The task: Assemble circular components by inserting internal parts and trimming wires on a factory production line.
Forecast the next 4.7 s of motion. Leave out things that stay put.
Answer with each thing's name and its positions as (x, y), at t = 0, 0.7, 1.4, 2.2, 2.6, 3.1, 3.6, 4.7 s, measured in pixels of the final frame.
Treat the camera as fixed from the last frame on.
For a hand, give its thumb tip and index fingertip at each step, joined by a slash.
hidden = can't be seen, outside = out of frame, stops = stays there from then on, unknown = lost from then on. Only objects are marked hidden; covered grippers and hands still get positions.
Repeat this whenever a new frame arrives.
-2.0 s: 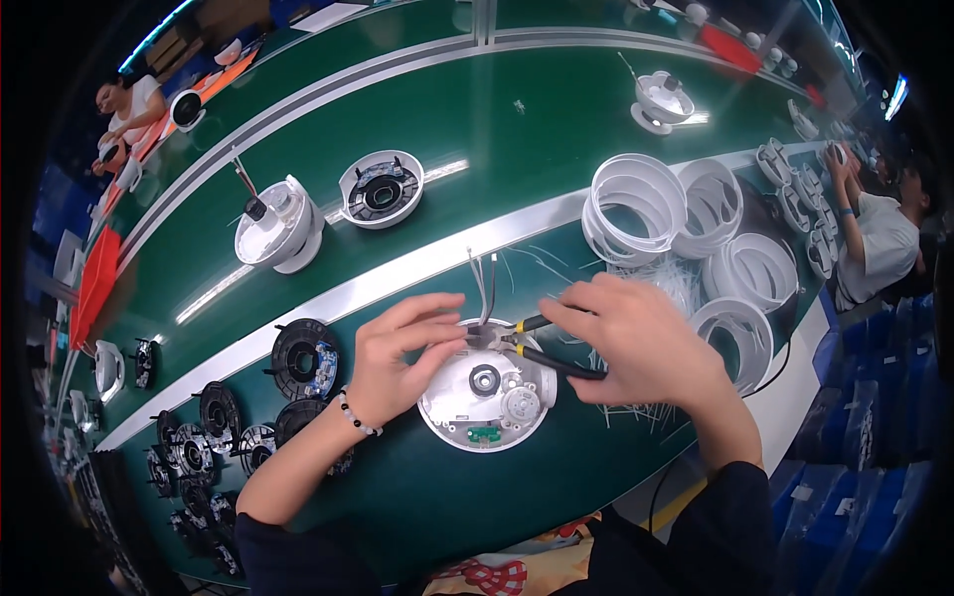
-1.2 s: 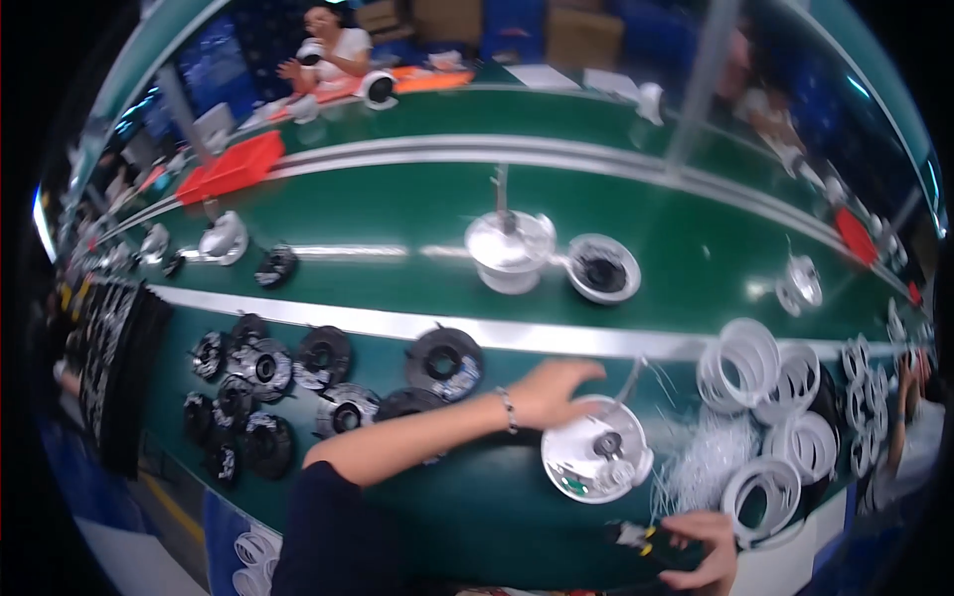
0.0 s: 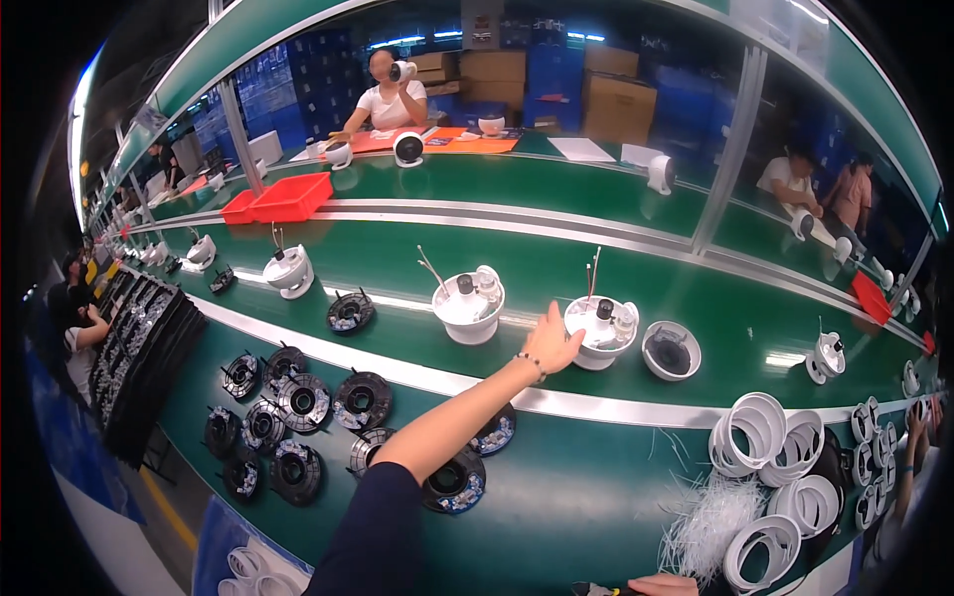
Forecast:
cutting pliers with black and yellow handles: (608, 590) (674, 513) (640, 464) (727, 476) outside outside (500, 571) (442, 532)
white camera housing with wires: (601, 331) (606, 494) (601, 496) (583, 495) (583, 495) (527, 437) (390, 274) (392, 273)
black disc with blue circuit board: (350, 311) (350, 311) (350, 311) (350, 311) (350, 311) (350, 311) (350, 311) (416, 339)
left hand: (573, 330)/(563, 304) (581, 512)/(576, 478) (583, 456)/(584, 451) (595, 426)/(604, 422) (585, 420)/(594, 371) (490, 423)/(503, 419) (376, 279)/(384, 278) (406, 332)/(412, 318)
right hand: outside/(639, 579) (686, 560)/(708, 504) (683, 488)/(677, 449) (746, 526)/(752, 464) outside/(633, 579) outside/(555, 588) outside/(529, 566) (520, 568)/(547, 540)

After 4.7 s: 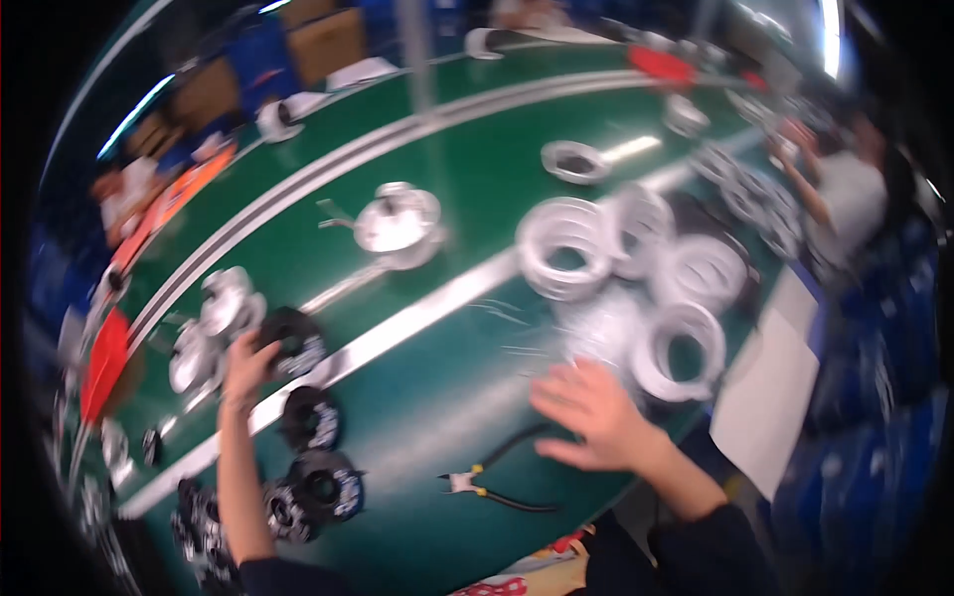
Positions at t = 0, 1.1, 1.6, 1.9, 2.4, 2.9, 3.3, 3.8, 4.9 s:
black disc with blue circuit board: (292, 343) (314, 478) (306, 470) (287, 472) (289, 475) (274, 499) (253, 503) (230, 506) (192, 469)
white plastic ring shell: (565, 243) (388, 389) (359, 407) (362, 411) (243, 477) (229, 503) (240, 502) (219, 510) (189, 472)
left hand: (281, 345)/(277, 329) (311, 498)/(294, 465) (306, 491)/(284, 463) (293, 494)/(268, 468) (307, 502)/(285, 469) (237, 494)/(260, 465) (231, 493)/(262, 466) (218, 499)/(240, 472) (184, 455)/(208, 435)
right hand: (548, 444)/(543, 399) (436, 420)/(453, 399) (389, 442)/(383, 350) (394, 445)/(378, 343) (297, 522)/(265, 397) (292, 548)/(242, 438) (279, 543)/(240, 439) (267, 547)/(209, 460) (222, 507)/(183, 425)

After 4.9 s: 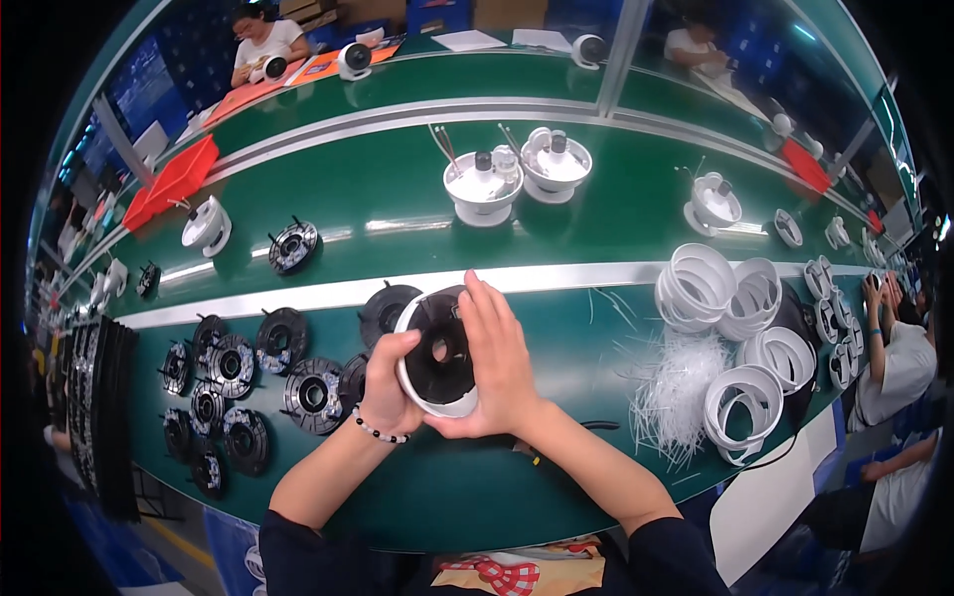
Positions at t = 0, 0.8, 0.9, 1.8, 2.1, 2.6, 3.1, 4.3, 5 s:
cutting pliers with black and yellow handles: (543, 447) (543, 447) (547, 429) (636, 359) (560, 353) (496, 354) (698, 431) (473, 482) (440, 480)
white camera housing with wires: (483, 186) (483, 186) (483, 186) (503, 361) (490, 394) (463, 400) (424, 406) (270, 204) (292, 198)
black disc with blue circuit board: (441, 350) (417, 193) stops
white plastic ring shell: (443, 355) (417, 194) stops
black disc with blue circuit board: (294, 247) (294, 247) (294, 247) (294, 247) (294, 247) (294, 247) (294, 247) (294, 247) (395, 217)
left hand: (406, 324)/(451, 308) (342, 174)/(345, 170) (405, 161)/(403, 135) (468, 351)/(469, 315) (461, 368)/(464, 324) (449, 365)/(450, 354) (503, 301)/(521, 242) (262, 203)/(257, 203) (394, 203)/(387, 180)
right hand: (435, 404)/(475, 291) (546, 503)/(555, 436) (555, 490)/(561, 432) (644, 427)/(659, 352) (621, 400)/(602, 333) (572, 399)/(542, 334) (644, 479)/(690, 388) (488, 519)/(491, 463) (464, 519)/(478, 472)

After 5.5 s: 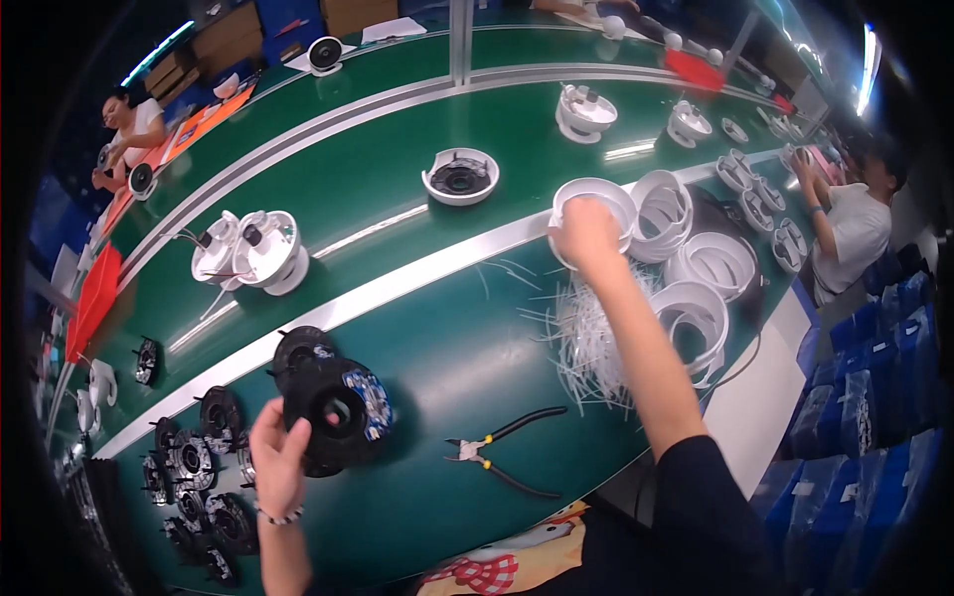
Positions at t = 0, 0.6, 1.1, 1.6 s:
black disc with blue circuit board: (337, 413) (326, 437) (314, 433) (317, 434)
white plastic ring shell: (593, 218) (613, 214) (461, 351) (443, 338)
left hand: (307, 424)/(299, 397) (307, 455)/(298, 429) (298, 453)/(289, 431) (301, 454)/(291, 432)
right hand: (552, 230)/(566, 216) (585, 229)/(600, 226) (457, 404)/(464, 375) (402, 395)/(397, 297)

